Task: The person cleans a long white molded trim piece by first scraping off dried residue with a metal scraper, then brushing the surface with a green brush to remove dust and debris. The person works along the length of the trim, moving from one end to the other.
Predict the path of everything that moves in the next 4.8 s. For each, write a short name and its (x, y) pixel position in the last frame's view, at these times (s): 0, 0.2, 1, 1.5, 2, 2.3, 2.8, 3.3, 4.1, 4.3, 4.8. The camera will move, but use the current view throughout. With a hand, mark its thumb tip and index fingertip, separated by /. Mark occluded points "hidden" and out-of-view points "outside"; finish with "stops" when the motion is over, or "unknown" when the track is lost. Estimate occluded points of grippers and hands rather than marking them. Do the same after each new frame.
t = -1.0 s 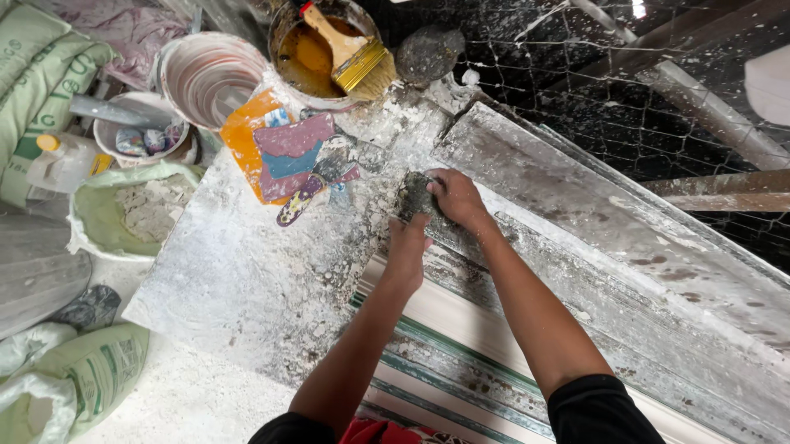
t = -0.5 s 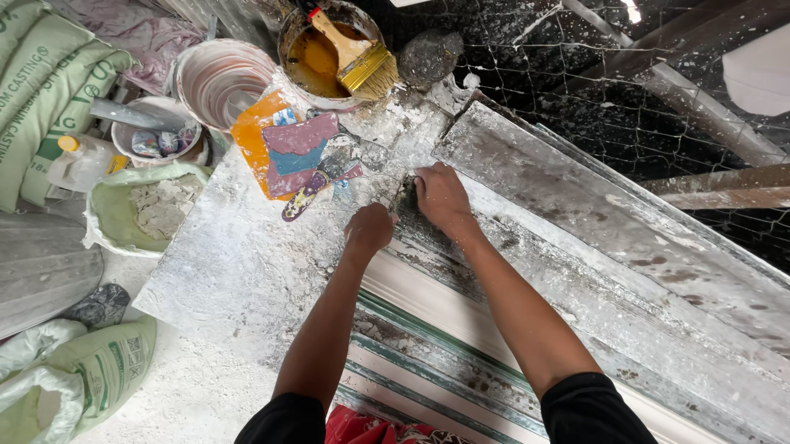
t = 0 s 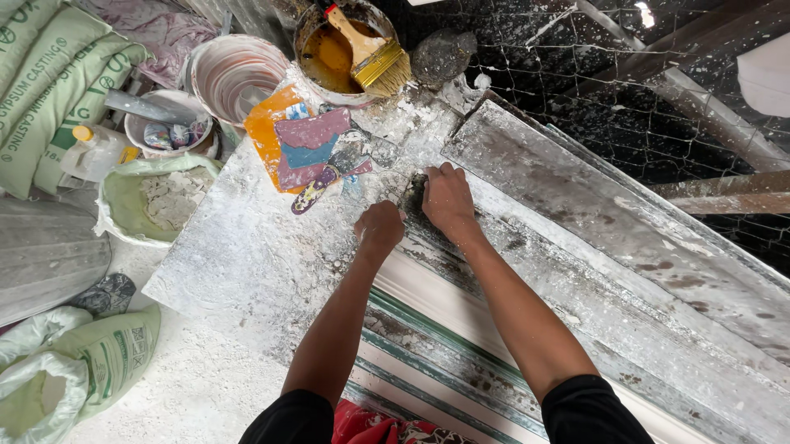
long grey trim mold with green interior: (599, 300) (597, 302) (609, 309) (618, 319) (658, 351) (704, 387) (719, 386) (725, 392) outside outside outside
left hand: (403, 213)/(390, 216) (403, 215)/(390, 221) (484, 234)/(487, 208) (500, 240)/(516, 205) (607, 304)/(628, 268) (665, 344)/(665, 313) (662, 341)/(659, 314) (661, 341)/(659, 322) (661, 410)/(668, 411) (677, 401)/(689, 403) (746, 339)/(750, 338)
right hand: (430, 185)/(430, 173) (432, 188)/(429, 173) (554, 247)/(555, 256) (550, 245)/(551, 251) (647, 318)/(652, 321) (744, 388)/(766, 377) (760, 391)/(777, 378) (760, 394)/(768, 388) outside outside outside

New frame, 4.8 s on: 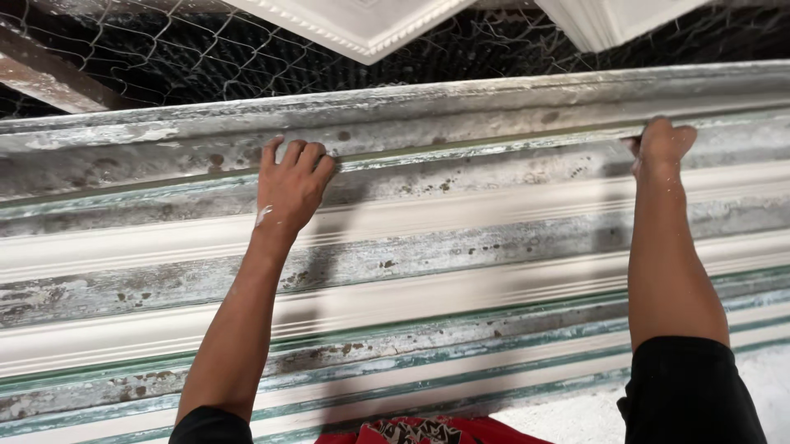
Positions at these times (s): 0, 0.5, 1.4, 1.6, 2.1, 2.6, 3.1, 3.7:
long grey trim mold with green interior: (444, 152) (422, 160) (392, 148) stops
long white molded trim piece: (444, 294) (444, 294) (444, 294) (409, 281) (410, 299) (414, 299) (413, 238) (408, 229)
left hand: (330, 167)/(327, 165) (340, 159)/(331, 152) (247, 254)/(200, 253) (234, 282)/(173, 291) (216, 330)/(141, 350) (207, 332)/(128, 352) (192, 267)/(118, 285) (209, 218)/(140, 226)
right hand: (659, 110)/(675, 114) (621, 121)/(630, 128) (595, 244)/(650, 243) (592, 242)/(654, 241) (637, 265)/(687, 270) (672, 260)/(706, 261) (664, 202)/(682, 194) (630, 172)/(665, 177)

